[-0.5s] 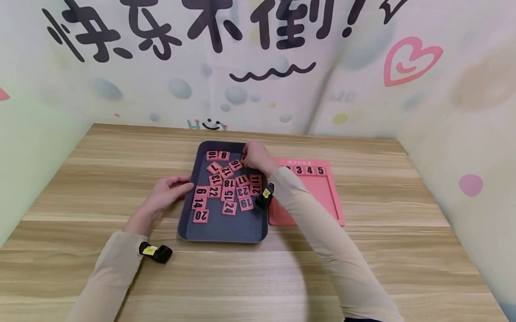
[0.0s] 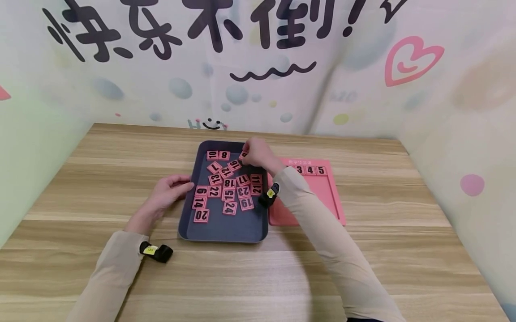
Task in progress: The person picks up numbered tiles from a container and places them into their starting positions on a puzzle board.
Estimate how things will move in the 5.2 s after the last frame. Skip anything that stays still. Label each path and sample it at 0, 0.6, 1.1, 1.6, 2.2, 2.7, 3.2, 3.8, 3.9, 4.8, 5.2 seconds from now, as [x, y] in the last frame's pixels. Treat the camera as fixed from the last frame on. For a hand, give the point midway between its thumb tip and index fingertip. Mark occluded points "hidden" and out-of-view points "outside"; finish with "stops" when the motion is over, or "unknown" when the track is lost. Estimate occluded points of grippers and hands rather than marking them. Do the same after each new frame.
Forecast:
pink number 6 tile: [244, 156] [276, 158] [284, 183] [281, 184] [279, 179] stops
right hand: [243, 157] [271, 159] [281, 184] [280, 187] [281, 184] [280, 184] [260, 162] [215, 158] [214, 159] [211, 166] [217, 159]

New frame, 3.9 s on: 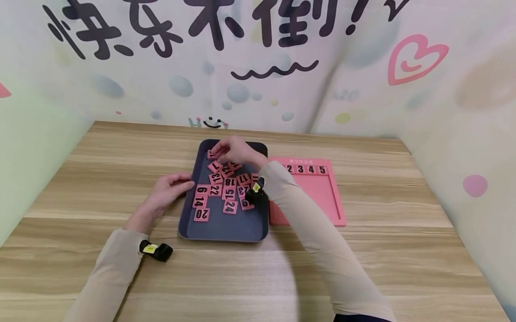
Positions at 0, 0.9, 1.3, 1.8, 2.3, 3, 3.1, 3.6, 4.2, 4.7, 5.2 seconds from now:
pink number 7 tile: [215, 166] [213, 165] [218, 156] [266, 159] [296, 181] [300, 187] [299, 187] [293, 180] stops
right hand: [214, 158] [211, 165] [217, 158] [265, 160] [295, 183] [299, 189] [301, 189] [295, 188] [294, 185] [277, 168] [247, 169]

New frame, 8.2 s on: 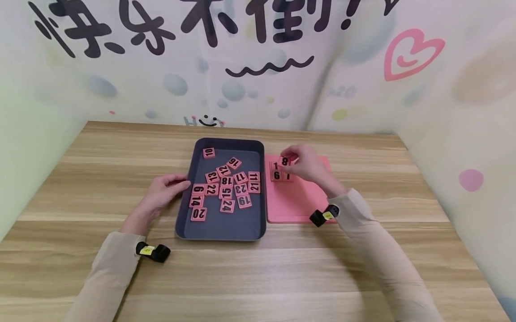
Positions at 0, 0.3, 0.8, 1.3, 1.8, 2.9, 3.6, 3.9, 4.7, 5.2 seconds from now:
pink number 8 tile: [285, 162] [299, 175] [306, 186] [304, 187] [302, 181] [299, 175] stops
right hand: [280, 163] [295, 176] [300, 188] [302, 190] [302, 189] [301, 184] [298, 180] [269, 170] [198, 183] [197, 187]

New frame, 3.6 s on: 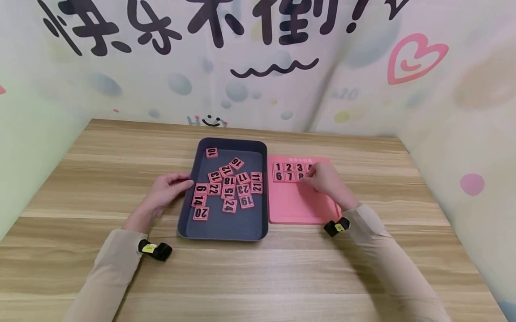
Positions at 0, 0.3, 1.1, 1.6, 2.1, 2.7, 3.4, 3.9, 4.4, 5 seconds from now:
pink number 9 tile: [201, 189] [201, 189] [201, 189] [200, 188] [201, 186] [227, 170] [311, 176] [317, 182] [313, 179] [311, 177]
right hand: [301, 182] [272, 170] [201, 183] [200, 186] [200, 186] [226, 172] [308, 179] [315, 186] [315, 184] [315, 182]

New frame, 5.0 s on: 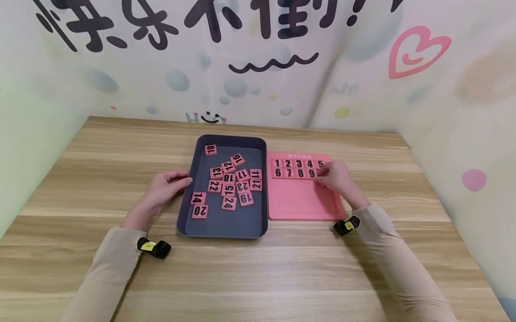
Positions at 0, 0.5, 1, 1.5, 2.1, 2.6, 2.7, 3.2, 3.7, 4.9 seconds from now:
pink number 10 tile: [210, 149] [210, 149] [210, 149] [209, 149] [210, 151] [210, 154] [210, 154] [233, 154] [293, 162] [322, 176]
right hand: [315, 179] [278, 158] [229, 149] [209, 148] [206, 152] [209, 153] [210, 152] [232, 154] [291, 162] [322, 178]

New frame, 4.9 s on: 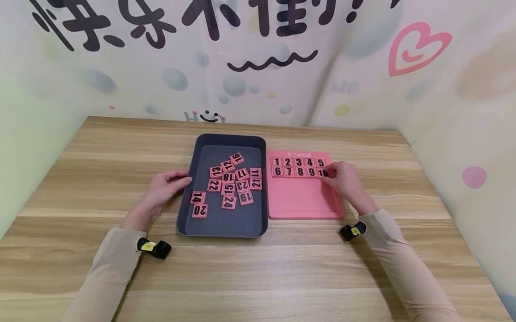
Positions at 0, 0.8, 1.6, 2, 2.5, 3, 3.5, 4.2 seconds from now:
pink number 11 tile: [256, 173] [256, 173] [256, 173] [256, 173] [253, 172] [250, 171] [247, 168] [246, 165]
right hand: [322, 175] [323, 175] [261, 168] [246, 166] [246, 164] [241, 160] [245, 163] [245, 165]

